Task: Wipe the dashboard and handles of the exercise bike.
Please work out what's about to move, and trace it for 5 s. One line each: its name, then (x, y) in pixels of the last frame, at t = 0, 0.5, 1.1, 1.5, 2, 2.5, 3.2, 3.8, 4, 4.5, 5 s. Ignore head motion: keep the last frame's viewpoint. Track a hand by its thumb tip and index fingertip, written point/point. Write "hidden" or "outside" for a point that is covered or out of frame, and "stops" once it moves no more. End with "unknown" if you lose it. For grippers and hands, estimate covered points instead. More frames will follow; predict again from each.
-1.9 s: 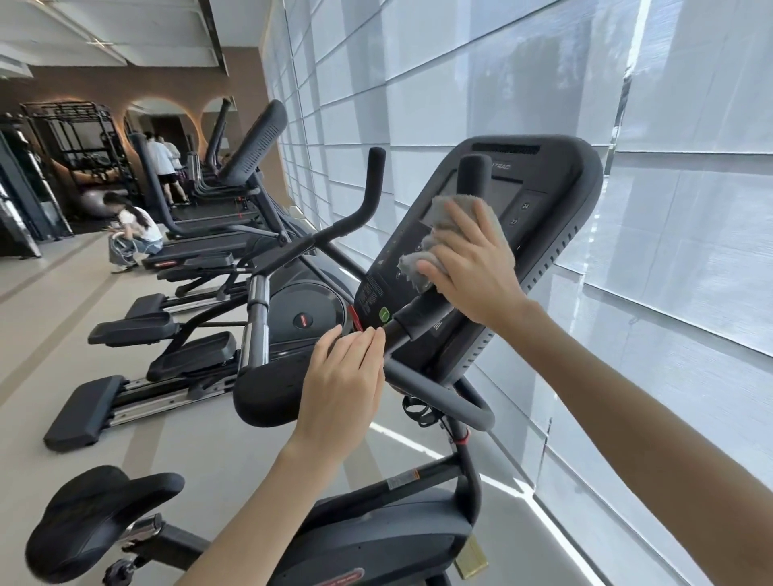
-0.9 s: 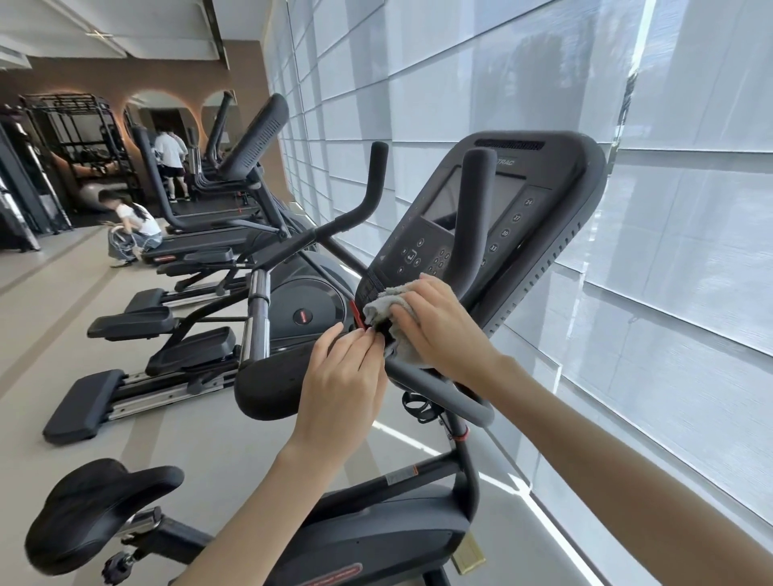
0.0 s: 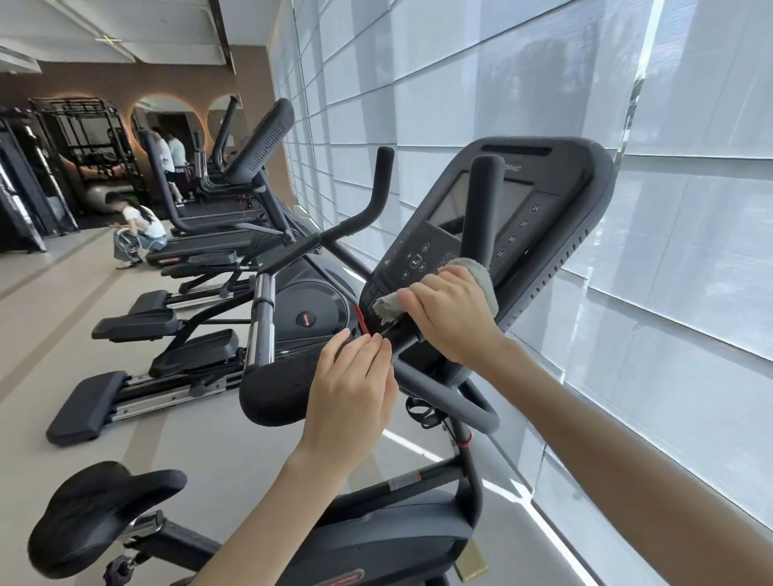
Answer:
gray cleaning cloth: (453, 285) (482, 186) (452, 293) (466, 266) (455, 267) (355, 327) (394, 307) (298, 358) (382, 272) (333, 335) (208, 374)
left hand: (385, 358)/(383, 342) (385, 360)/(383, 341) (384, 364)/(383, 343) (364, 375)/(368, 341) (340, 371)/(341, 340) (260, 380)/(286, 354) (238, 398)/(265, 375) (232, 390)/(261, 373) (226, 387)/(259, 373) (219, 393)/(253, 378) (211, 397)/(246, 380)
right hand: (411, 284)/(421, 304) (464, 183)/(467, 176) (432, 300)/(451, 270) (452, 284)/(451, 254) (419, 266)/(440, 291) (357, 318)/(364, 330) (378, 315)/(388, 317) (296, 352)/(291, 352) (368, 273)/(377, 273) (327, 330)/(342, 339) (219, 355)/(196, 399)

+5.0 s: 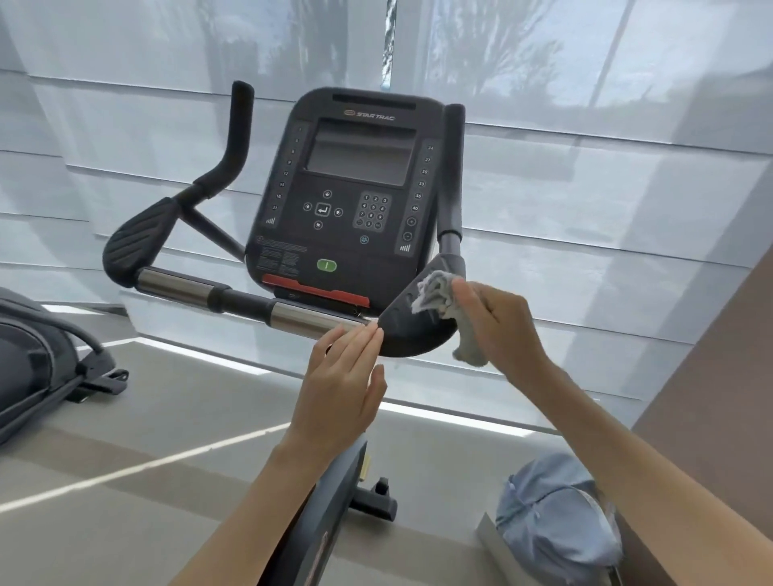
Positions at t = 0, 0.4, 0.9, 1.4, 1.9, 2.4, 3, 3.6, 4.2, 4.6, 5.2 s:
gray cleaning cloth: (444, 304) (417, 265) (388, 338) (431, 258) (405, 319) (412, 263) (375, 307) (412, 282) (466, 257) (454, 280) (412, 326)
left hand: (380, 361)/(378, 335) (372, 358)/(374, 334) (349, 360)/(350, 330) (369, 359)/(369, 329) (362, 358)/(358, 326) (336, 347)/(343, 321) (323, 351)/(334, 322) (350, 360)/(356, 328) (364, 358)/(370, 323) (358, 361)/(367, 326) (311, 362)/(321, 324)
right hand: (454, 280)/(465, 321) (412, 272)/(397, 274) (391, 354)/(376, 354) (427, 263)/(410, 272) (409, 325)/(391, 331) (411, 242)/(432, 265) (365, 296)/(379, 321) (409, 297)/(398, 290) (467, 245)/(452, 240) (456, 280)/(443, 273) (377, 337)/(400, 320)

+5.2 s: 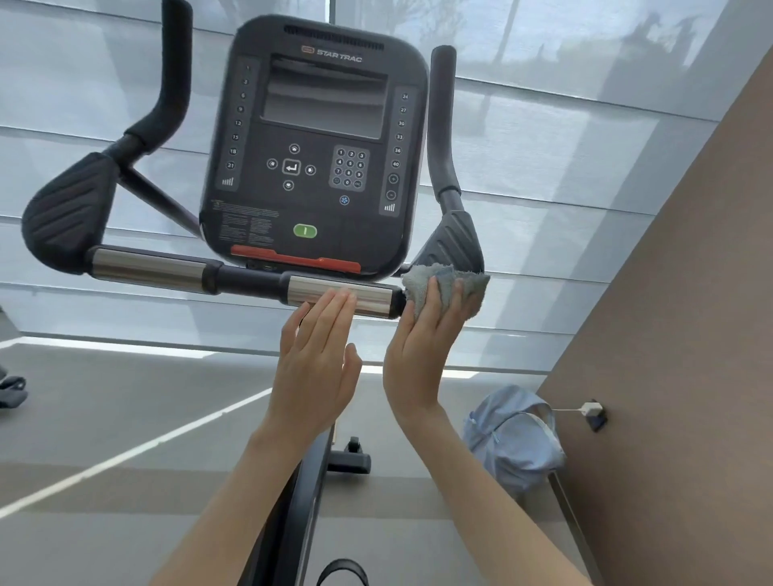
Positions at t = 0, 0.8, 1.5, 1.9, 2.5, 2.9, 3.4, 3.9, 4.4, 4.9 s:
gray cleaning cloth: (443, 288) (412, 242) (319, 271) (284, 272) (366, 286) (279, 276) (248, 282) (351, 285) (335, 285) (249, 272)
left hand: (346, 337)/(348, 296) (277, 320)/(266, 280) (259, 324)/(250, 276) (250, 331)/(238, 288) (278, 340)/(267, 292) (212, 342)/(194, 296) (212, 346)/(194, 290) (266, 337)/(255, 281) (266, 344)/(255, 289) (183, 362)/(164, 310)
right hand: (409, 302)/(427, 283) (420, 228)/(419, 248) (313, 246)/(309, 276) (270, 286)/(257, 259) (373, 305)/(362, 267) (255, 296)/(252, 251) (211, 263)/(243, 274) (350, 307)/(340, 262) (322, 305)/(319, 262) (216, 286)/(239, 261)

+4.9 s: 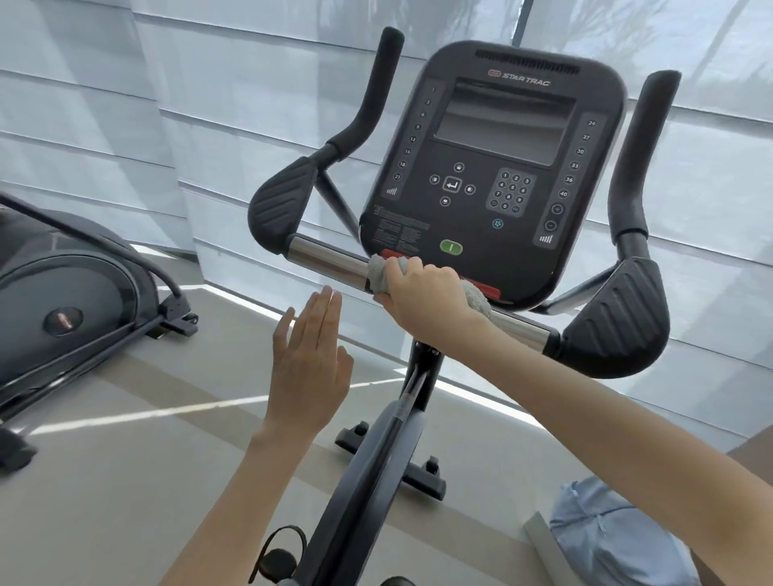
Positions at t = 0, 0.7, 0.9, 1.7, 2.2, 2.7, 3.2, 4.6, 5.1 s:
gray cleaning cloth: (405, 280) (498, 317) (487, 309) (502, 317) (448, 295) (525, 313) (597, 272) (603, 286) (471, 311)
left hand: (337, 349)/(332, 300) (397, 349)/(398, 294) (398, 346)/(399, 292) (383, 343)/(387, 291) (379, 342)/(387, 292) (418, 344)/(422, 290) (458, 349)/(460, 304) (453, 351)/(460, 304) (392, 354)/(394, 303)
right hand: (376, 288)/(398, 269) (498, 337)/(506, 297) (470, 317)/(498, 313) (480, 327)/(508, 301) (414, 273)/(430, 286) (528, 336)/(528, 294) (603, 270)/(594, 270) (595, 300)/(585, 292) (446, 327)/(455, 287)

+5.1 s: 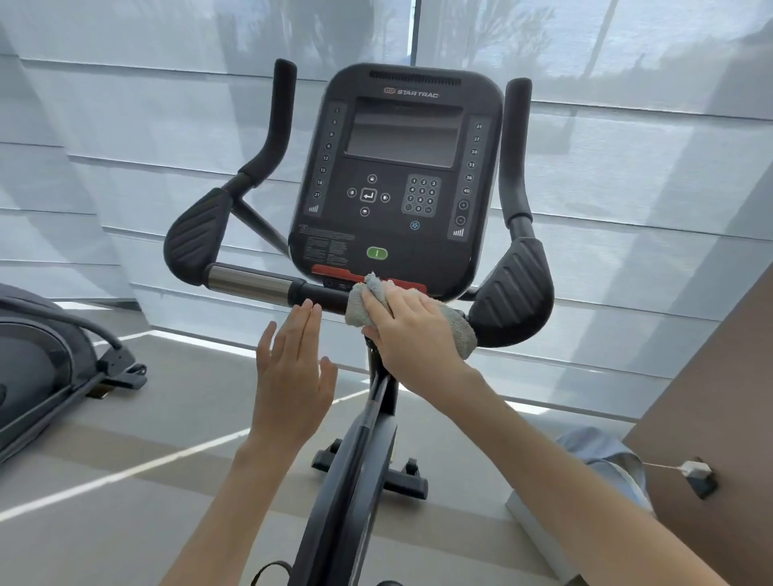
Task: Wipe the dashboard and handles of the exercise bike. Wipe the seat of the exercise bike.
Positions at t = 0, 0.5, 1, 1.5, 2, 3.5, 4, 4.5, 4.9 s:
gray cleaning cloth: (386, 308) (328, 292) (419, 337) outside outside outside outside outside outside
left hand: (322, 360)/(315, 313) (268, 384)/(258, 334) (301, 475)/(282, 407) outside unknown
right hand: (365, 326)/(369, 289) (307, 309)/(301, 267) (426, 358)/(418, 339) outside outside outside outside outside outside

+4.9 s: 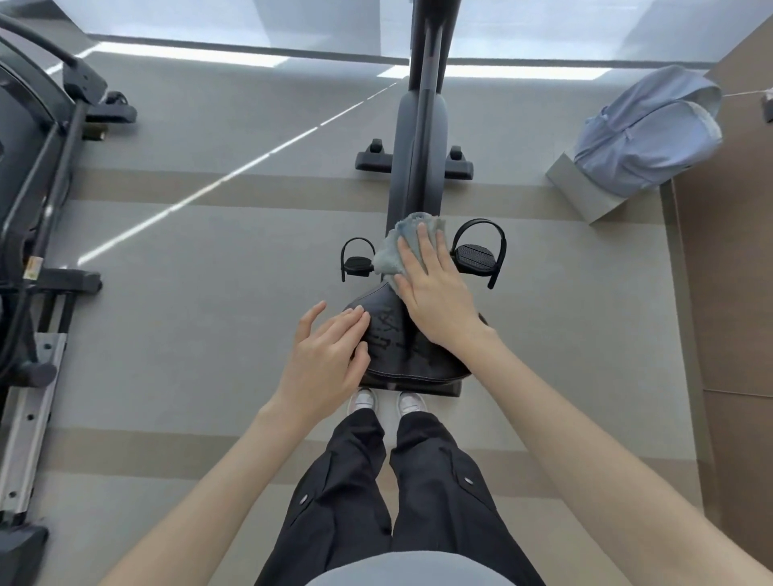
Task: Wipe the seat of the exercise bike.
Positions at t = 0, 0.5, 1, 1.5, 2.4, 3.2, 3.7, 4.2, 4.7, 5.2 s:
gray cleaning cloth: (408, 245) (409, 251) (414, 270) (396, 323) (431, 315) (430, 324) (401, 217) (444, 302) (413, 227) (472, 326)
left hand: (359, 339)/(363, 318) (359, 342)/(362, 316) (360, 340)/(363, 317) (307, 341)/(302, 307) (371, 349)/(371, 323) (371, 338)/(371, 316) (402, 322)/(395, 287) (402, 316)/(400, 284) (404, 312)/(402, 281) (420, 325)/(420, 291)
right hand: (398, 271)/(408, 233) (399, 273)/(407, 236) (410, 298)/(417, 257) (382, 353)/(370, 323) (433, 339)/(427, 300) (427, 358)/(427, 322) (399, 216)/(391, 208) (446, 323)/(453, 281) (409, 240)/(404, 223) (477, 348)/(474, 307)

